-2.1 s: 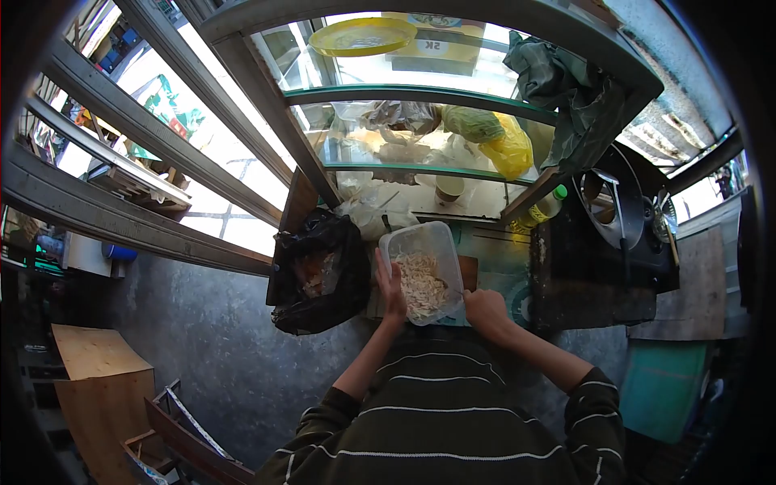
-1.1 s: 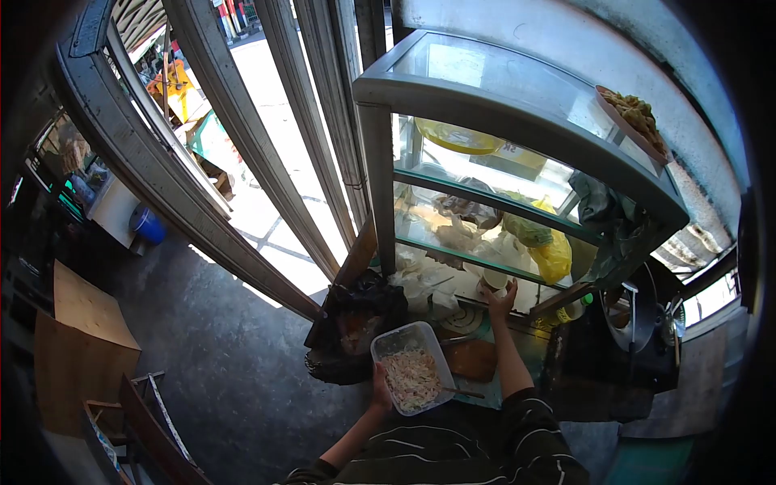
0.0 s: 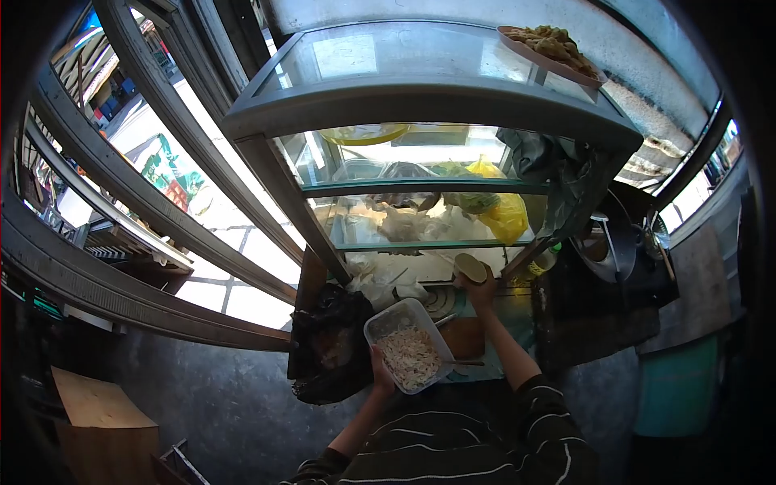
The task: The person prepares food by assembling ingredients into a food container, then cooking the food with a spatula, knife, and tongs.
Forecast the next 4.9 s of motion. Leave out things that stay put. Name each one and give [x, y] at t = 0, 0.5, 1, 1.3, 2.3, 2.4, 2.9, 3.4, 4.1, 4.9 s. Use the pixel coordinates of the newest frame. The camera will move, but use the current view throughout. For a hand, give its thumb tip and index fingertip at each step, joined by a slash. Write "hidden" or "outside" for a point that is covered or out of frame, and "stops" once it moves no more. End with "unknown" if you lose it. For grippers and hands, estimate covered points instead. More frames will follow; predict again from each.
clear plastic container of shredded vegetables: [409, 346] [428, 332] [455, 314] [465, 312] [471, 303] [471, 303] [472, 303] [474, 303] [475, 301] [455, 324]
paper cup: [469, 269] [494, 281] [516, 292] [517, 299] [514, 303] [512, 304] [511, 307] [510, 309] [510, 309] [494, 294]
metal spoon: [461, 361] [473, 349] [497, 323] [499, 322] hidden hidden hidden hidden hidden [496, 337]
left hand: [372, 345]/[388, 336] [392, 332]/[409, 323] [428, 305]/[413, 300] [440, 299]/[429, 295] [448, 294]/[435, 287] [447, 294]/[436, 288] [446, 296]/[445, 290] [446, 298]/[452, 291] [447, 297]/[458, 290] [420, 324]/[428, 311]
right hand: [459, 276]/[474, 262] [483, 292]/[498, 273] [505, 305]/[517, 283] [508, 313]/[518, 288] [505, 318]/[515, 291] [505, 320]/[514, 291] [504, 321]/[514, 295] [505, 322]/[514, 296] [505, 323]/[513, 296] [486, 308]/[497, 282]

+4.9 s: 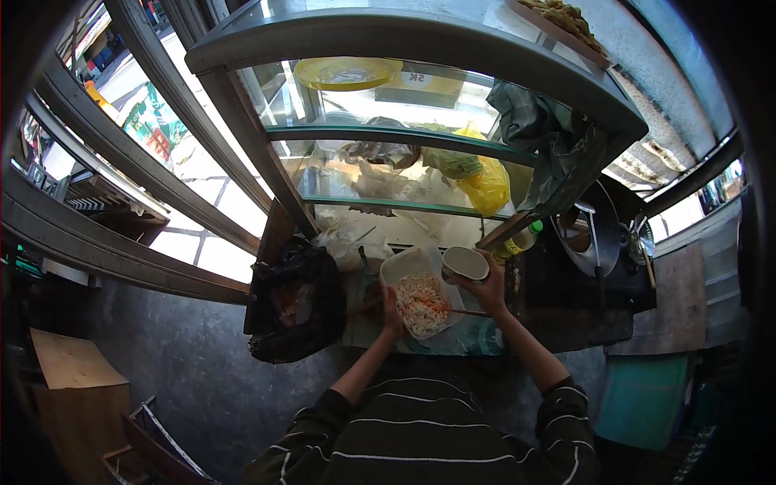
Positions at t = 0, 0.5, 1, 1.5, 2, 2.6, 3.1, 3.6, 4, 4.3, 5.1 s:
clear plastic container of shredded vegetables: [421, 292] [383, 329] [382, 324] [398, 306] [406, 303] [407, 300] [406, 301] [405, 303] [409, 297] stops
paper cup: [464, 266] [422, 221] stops
metal spoon: [463, 312] [431, 343] [432, 337] [446, 325] [440, 325] [432, 331] [428, 330] [430, 326] [435, 330] [435, 305] [440, 300]
left hand: [384, 288]/[395, 276] [348, 331]/[363, 321] [347, 328]/[359, 319] [360, 308]/[370, 297] [376, 303]/[369, 287] [380, 302]/[365, 289] unknown
right hand: [454, 279]/[469, 253] [413, 228]/[428, 213] [412, 231]/[430, 211] [523, 379]/[510, 374] [450, 327]/[453, 325] [442, 339]/[446, 338] [441, 336]/[443, 335] [442, 337]/[440, 329] [444, 335]/[444, 331] [445, 319]/[440, 311] [449, 313]/[447, 303]

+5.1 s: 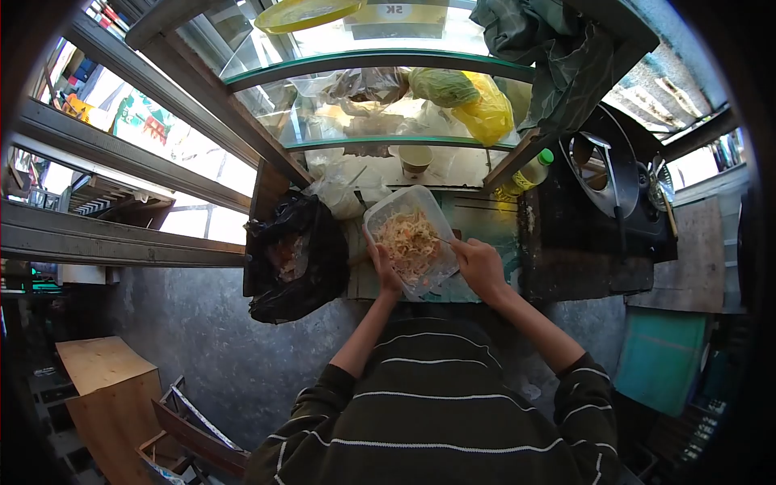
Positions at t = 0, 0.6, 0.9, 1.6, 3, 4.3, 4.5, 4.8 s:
metal spoon: [443, 241] [429, 276] [438, 246] [443, 257] [434, 231] [441, 244] [425, 264] [451, 245]
left hand: [374, 246]/[371, 229] [376, 242]/[363, 224] [369, 246]/[374, 230] [366, 228]/[378, 216] [369, 240]/[382, 226] [374, 241]/[384, 229] [371, 238]/[382, 226] [367, 235]/[370, 220]
right hand: [454, 255]/[452, 244] [445, 276]/[444, 273] [453, 257]/[450, 248] [460, 269]/[455, 257] [454, 249]/[446, 236] [456, 257]/[450, 247] [443, 274]/[430, 258] [464, 267]/[455, 252]

